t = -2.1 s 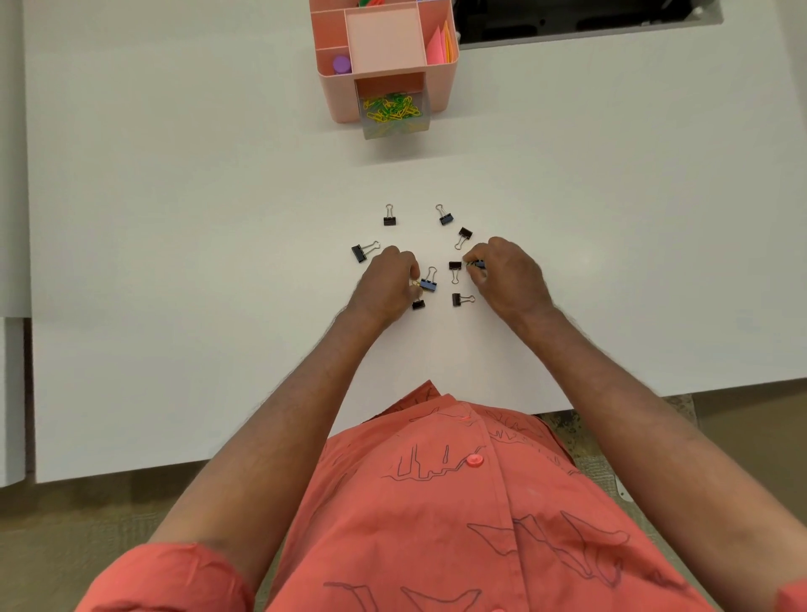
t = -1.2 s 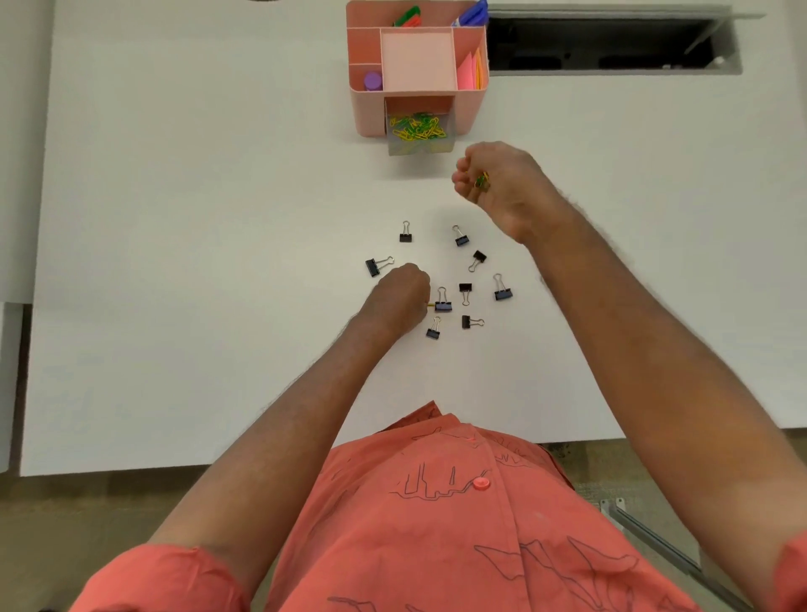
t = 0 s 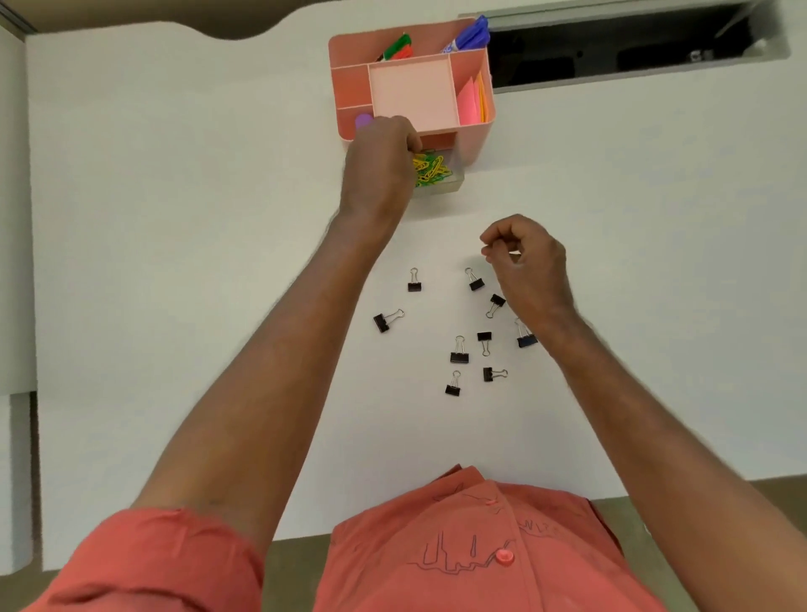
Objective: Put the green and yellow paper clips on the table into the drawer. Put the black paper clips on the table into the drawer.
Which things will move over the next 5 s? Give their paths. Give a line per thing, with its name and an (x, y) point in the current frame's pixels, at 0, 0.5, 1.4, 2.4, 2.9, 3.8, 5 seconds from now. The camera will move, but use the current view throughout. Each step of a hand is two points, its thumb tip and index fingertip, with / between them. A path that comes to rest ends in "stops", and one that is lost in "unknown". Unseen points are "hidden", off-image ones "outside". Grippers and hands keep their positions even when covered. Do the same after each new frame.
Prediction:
clear upper drawer: (436, 172) (436, 172) (400, 149) (414, 146) stops
clear lower drawer: hidden hidden (396, 162) (417, 182) stops
black binder clip: (385, 322) (385, 322) (385, 322) (385, 322) (385, 322) (411, 303) (421, 305)
black binder clip: (414, 285) (414, 285) (414, 285) (414, 285) (414, 285) (416, 302) (445, 353)
black binder clip: (475, 283) (475, 283) (475, 283) (475, 283) (475, 283) (476, 289) (467, 302)
black binder clip: (526, 338) (526, 338) (526, 338) (526, 338) (526, 338) (499, 318) (488, 309)
left hand: (388, 161)/(414, 152) (364, 122)/(340, 110) (369, 127)/(344, 119) (366, 122)/(342, 119) (384, 299)/(370, 274) (410, 312)/(413, 285) (409, 309)/(417, 301)
right hand: (502, 245)/(486, 240) (466, 212)/(454, 211) (436, 150)/(421, 157) (432, 231)/(425, 182) (521, 305)/(523, 278) (496, 319)/(475, 276) (487, 314)/(481, 299)

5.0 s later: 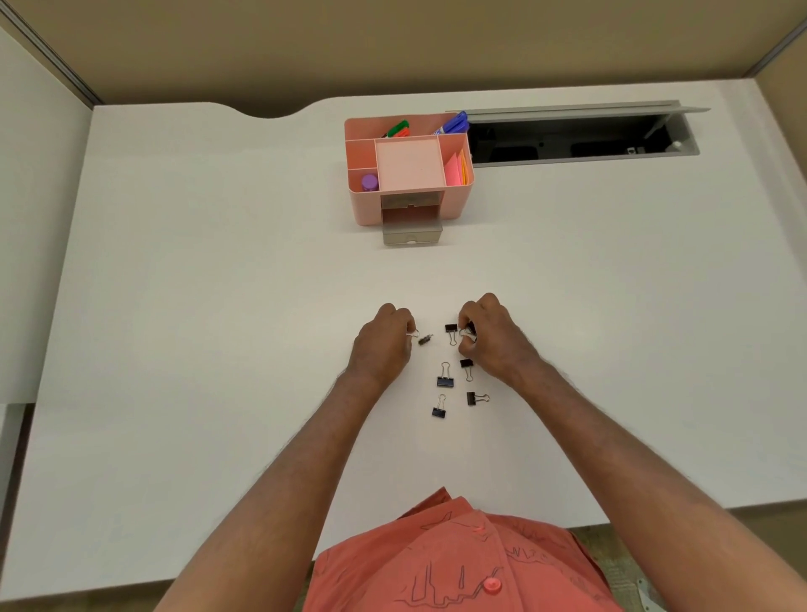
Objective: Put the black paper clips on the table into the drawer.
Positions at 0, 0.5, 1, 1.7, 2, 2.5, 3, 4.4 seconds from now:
black binder clip: (411, 334) (416, 334) (411, 331) (403, 326) (377, 280) (388, 223) hidden hidden
black binder clip: (425, 339) (425, 339) (438, 350) (401, 316) (372, 263) (381, 203) hidden hidden
black binder clip: (451, 331) (452, 325) (458, 325) (459, 259) (423, 212) (411, 224) hidden hidden
black binder clip: (469, 331) (467, 325) (461, 326) (461, 257) (422, 210) (409, 221) hidden hidden
black binder clip: (470, 336) (469, 328) (461, 327) (462, 259) (423, 213) (411, 224) hidden hidden
left hand: (400, 336)/(407, 329) (404, 338)/(414, 329) (435, 357)/(440, 345) (410, 334)/(420, 325) (375, 289)/(388, 272) (379, 226)/(395, 217) (384, 222)/(394, 216) (436, 403)/(438, 386)
right hand: (469, 342)/(464, 328) (459, 327)/(451, 314) (455, 333)/(454, 325) (447, 270)/(442, 258) (432, 219)/(413, 216) (418, 227)/(402, 227) (428, 225)/(405, 216) (467, 394)/(461, 377)

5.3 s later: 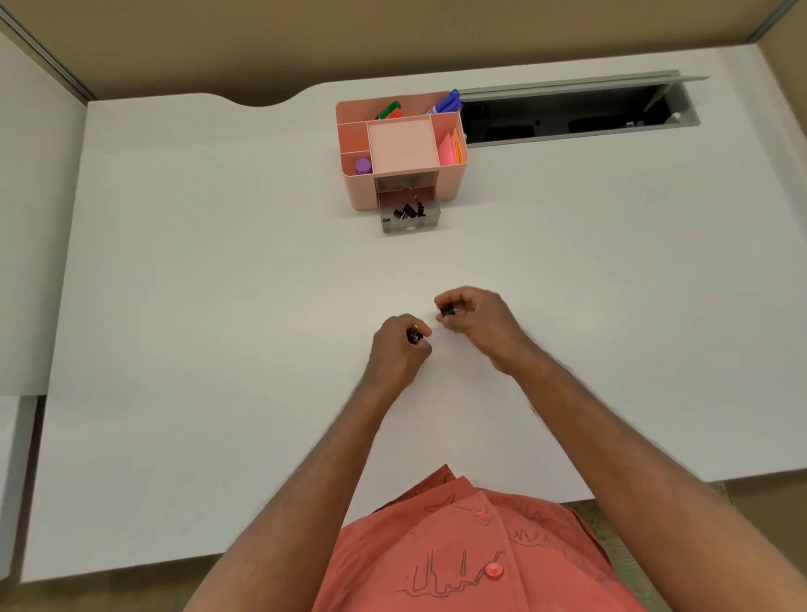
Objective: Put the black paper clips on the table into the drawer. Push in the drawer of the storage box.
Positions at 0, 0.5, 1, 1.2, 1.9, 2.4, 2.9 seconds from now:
clear lower drawer: (410, 217) (410, 217) (410, 217) (410, 217) (410, 217) (407, 208) (398, 193)
black binder clip: (448, 310) (424, 201) hidden hidden hidden hidden hidden
black binder clip: (414, 336) (384, 221) hidden hidden hidden hidden hidden
black binder clip: (448, 312) (423, 202) hidden hidden hidden hidden hidden
black binder clip: (414, 338) (382, 222) hidden hidden hidden hidden hidden
left hand: (419, 344)/(429, 337) (382, 223)/(395, 210) (394, 191)/(404, 195) (393, 195)/(405, 202) (364, 185)/(356, 187) (367, 166)/(346, 162) (366, 162)/(349, 157)
right hand: (445, 323)/(438, 304) (430, 208)/(413, 203) (426, 197)/(415, 193) (424, 198)/(414, 196) (435, 229)/(432, 229) (452, 193)/(411, 213) (448, 168)/(413, 192)

